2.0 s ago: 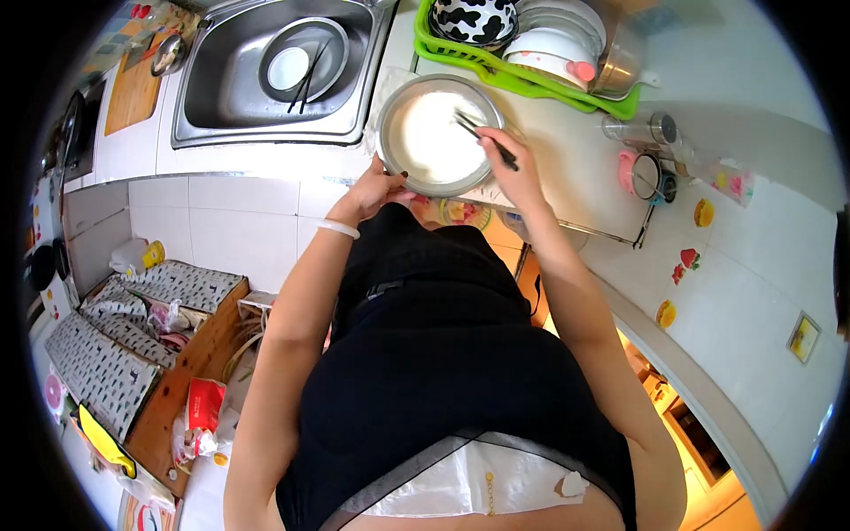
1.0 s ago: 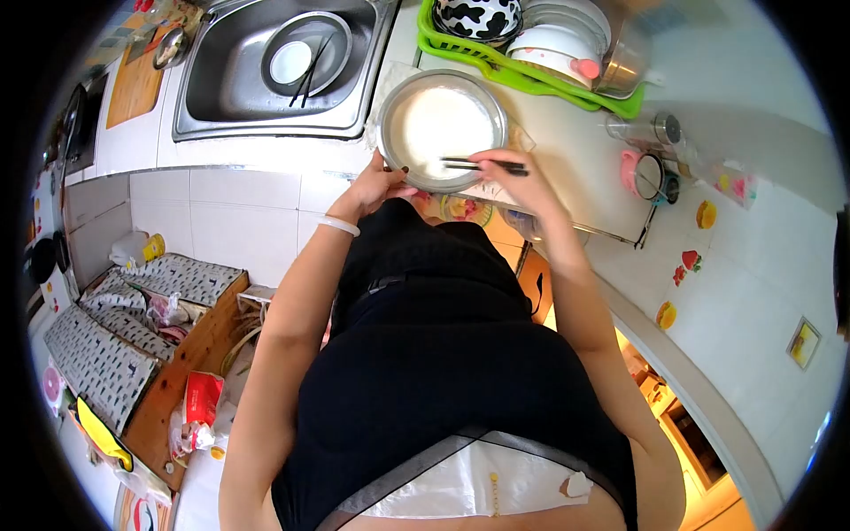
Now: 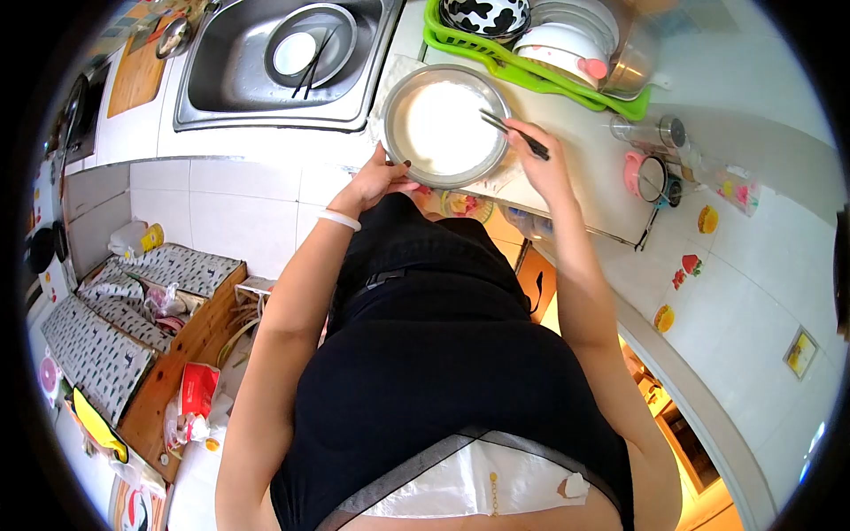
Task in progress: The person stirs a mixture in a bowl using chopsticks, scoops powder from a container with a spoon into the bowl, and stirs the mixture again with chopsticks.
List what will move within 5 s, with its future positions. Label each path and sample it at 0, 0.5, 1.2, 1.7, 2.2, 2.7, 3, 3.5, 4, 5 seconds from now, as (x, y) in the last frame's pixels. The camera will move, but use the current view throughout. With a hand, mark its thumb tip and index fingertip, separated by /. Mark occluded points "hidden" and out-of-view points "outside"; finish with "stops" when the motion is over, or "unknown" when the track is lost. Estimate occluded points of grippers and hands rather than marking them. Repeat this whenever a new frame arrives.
steel mixing bowl of white batter: (446, 126) (447, 125) (423, 110) (421, 109) (425, 111) (426, 113) (429, 113) (432, 109) (433, 108) (440, 115)
pair of black chopsticks: (514, 134) (502, 164) (518, 157) (445, 198) (454, 199) (460, 200) (504, 180) (505, 183) (492, 191) (520, 152)
left hand: (407, 165)/(393, 135) (408, 164)/(401, 137) (389, 164)/(384, 141) (393, 165)/(395, 149) (396, 166)/(397, 148) (398, 165)/(397, 150) (399, 163)/(399, 149) (399, 161)/(398, 145) (400, 158)/(399, 141) (387, 109)/(382, 114)
right hand: (511, 134)/(506, 124) (496, 165)/(489, 158) (521, 164)/(518, 155) (451, 209)/(443, 192) (458, 213)/(452, 197) (465, 212)/(458, 198) (504, 191)/(499, 176) (504, 197)/(499, 179) (493, 204)/(488, 187) (522, 159)/(521, 152)

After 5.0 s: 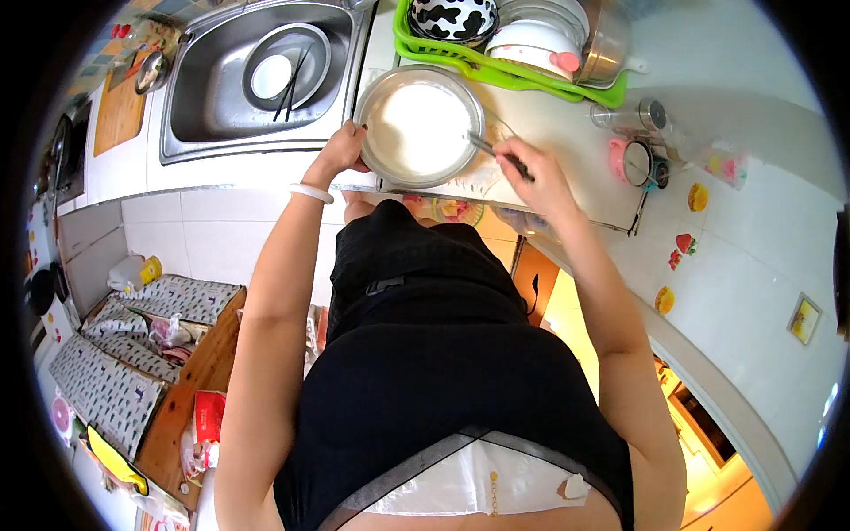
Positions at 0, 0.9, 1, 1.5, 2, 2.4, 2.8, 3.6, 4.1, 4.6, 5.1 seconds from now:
pair of black chopsticks: (501, 155) (499, 185) (490, 194) (476, 215) (460, 216) (431, 223) (487, 195) (501, 197) (445, 223) (491, 154) (486, 173)
left hand: (366, 125)/(363, 131) (378, 162)/(369, 128) (379, 163)/(370, 128) (380, 162)/(369, 130) (375, 166)/(365, 142) (376, 171)/(362, 144) (378, 171)/(368, 144) (380, 170)/(366, 140) (380, 170)/(368, 140) (380, 165)/(370, 138) (412, 172)/(400, 155)
right hand: (503, 162)/(502, 156) (505, 190)/(501, 180) (496, 199)/(492, 190) (480, 228)/(476, 213) (463, 222)/(456, 210) (433, 232)/(427, 217) (489, 207)/(482, 193) (505, 210)/(494, 190) (452, 234)/(440, 216) (496, 162)/(488, 145) (484, 179)/(488, 175)

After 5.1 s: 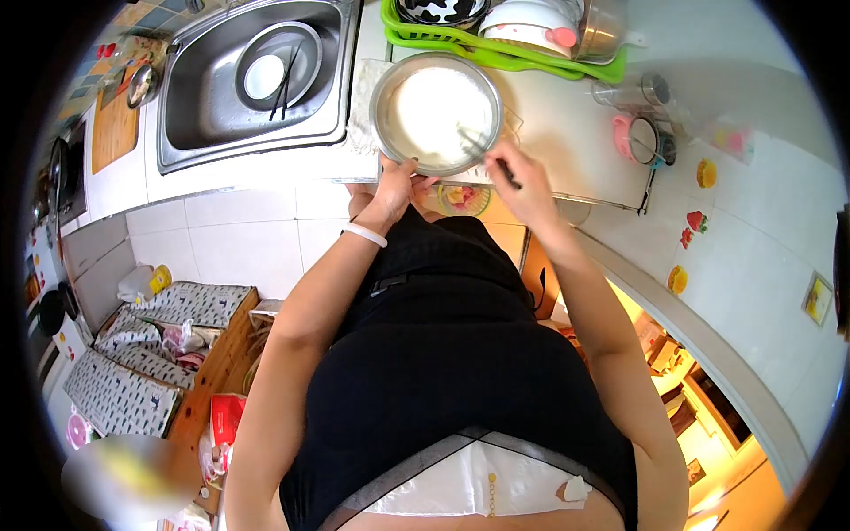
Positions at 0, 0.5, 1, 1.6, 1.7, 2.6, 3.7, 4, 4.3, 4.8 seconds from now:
pair of black chopsticks: (490, 158) (499, 153) (475, 107) (460, 109) (435, 123) (427, 149) (442, 101) (419, 128) (419, 135) (444, 137)
left hand: (414, 162)/(401, 145) (379, 130)/(366, 114) (393, 153)/(388, 147) (393, 152)/(384, 138) (393, 153)/(383, 138) (393, 153)/(384, 137) (393, 154)/(384, 138) (394, 152)/(384, 137) (392, 155)/(383, 138) (389, 141)/(379, 126)
right hand: (488, 164)/(492, 159) (495, 158)/(501, 151) (472, 106)/(476, 108) (460, 106)/(464, 110) (436, 123)/(442, 126) (425, 147)/(435, 145) (438, 103)/(445, 99) (412, 125)/(418, 121) (416, 130)/(425, 127) (439, 139)/(445, 133)

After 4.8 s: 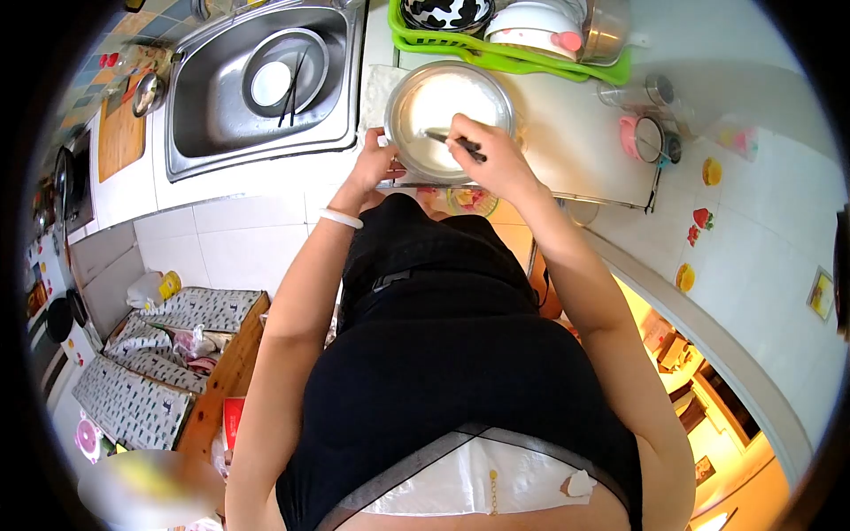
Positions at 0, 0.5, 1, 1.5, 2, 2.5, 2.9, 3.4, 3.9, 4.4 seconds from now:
pair of black chopsticks: (456, 145) (507, 114) (477, 99) (500, 65) (511, 47) (487, 46) (543, 99) (491, 87) (485, 102) (450, 122)
left hand: (400, 148)/(389, 133) (405, 143)/(404, 122) (403, 144)/(402, 121) (407, 136)/(404, 115) (413, 130)/(409, 105) (414, 134)/(409, 107) (403, 133)/(393, 112) (400, 134)/(394, 118) (403, 149)/(397, 119) (401, 156)/(398, 123)
right hand: (451, 146)/(457, 141) (506, 111)/(503, 110) (474, 98)/(477, 99) (498, 60)/(504, 63) (514, 32)/(514, 37) (487, 33)/(490, 38) (543, 89)/(544, 94) (484, 85)/(484, 87) (486, 102)/(483, 104) (445, 120)/(455, 125)

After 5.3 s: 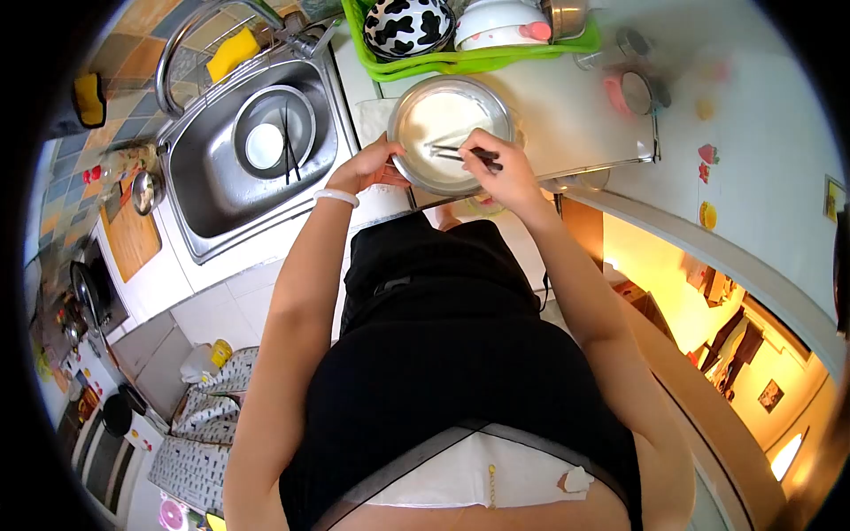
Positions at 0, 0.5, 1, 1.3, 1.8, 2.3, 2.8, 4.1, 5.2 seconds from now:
steel mixing bowl of white batter: (450, 135) (451, 139) (421, 148) (416, 147) (420, 149) (424, 151) (420, 150) (396, 142) (402, 195)
pair of black chopsticks: (466, 155) (502, 164) (501, 146) (496, 182) (510, 172) (512, 180) (502, 189) (473, 178) (450, 228)
left hand: (405, 152)/(404, 138) (404, 152)/(414, 150) (392, 190)/(402, 188) (394, 195)/(391, 181) (403, 200)/(383, 177) (403, 199)/(391, 180) (401, 199)/(401, 186) (365, 190)/(376, 180) (426, 255)/(426, 236)
right hand: (463, 155)/(468, 155) (511, 169)/(513, 165) (519, 154)/(508, 140) (508, 191)/(497, 182) (525, 181)/(508, 170) (531, 194)/(514, 182) (513, 204)/(499, 189) (483, 198)/(478, 180) (475, 231)/(452, 227)

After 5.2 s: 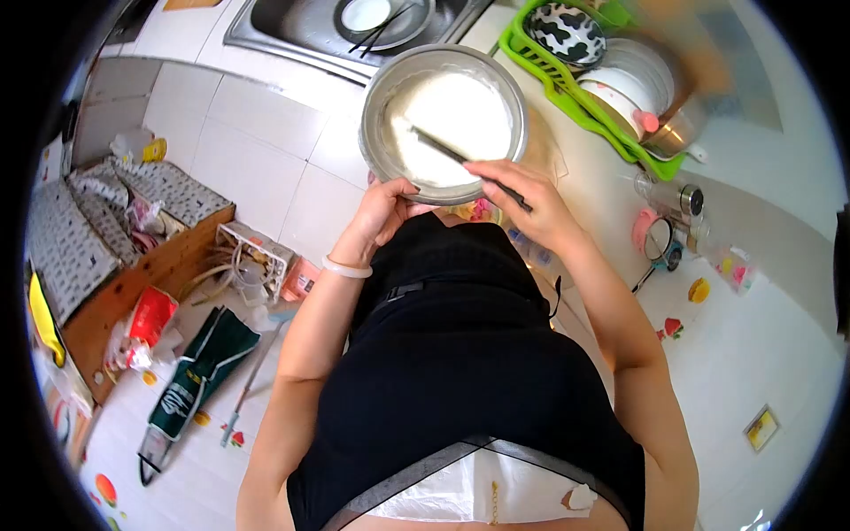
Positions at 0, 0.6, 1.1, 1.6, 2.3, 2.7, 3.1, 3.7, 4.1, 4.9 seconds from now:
steel mixing bowl of white batter: (444, 123) (342, 198) (299, 266) (276, 298) (249, 302) (248, 311) (253, 314) (256, 320) stops
pair of black chopsticks: (471, 167) (417, 232) (341, 305) (271, 331) (241, 329) (240, 347) (235, 341) (259, 367) (251, 361) (250, 346)
left hand: (413, 185)/(424, 175) (339, 263)/(353, 248) (313, 320)/(324, 307) (298, 345)/(308, 330) (278, 345)/(285, 327) (276, 354)/(283, 336) (281, 358)/(287, 339) (285, 363)/(287, 342) (286, 368)/(290, 346) (286, 368)/(284, 345)
right hand: (489, 188)/(473, 168) (427, 223)/(419, 219) (337, 300)/(341, 298) (278, 334)/(279, 330) (255, 331)/(243, 334) (247, 349)/(239, 345) (241, 343)/(234, 337) (264, 372)/(255, 362) (258, 363)/(248, 357) (247, 345)/(247, 337)

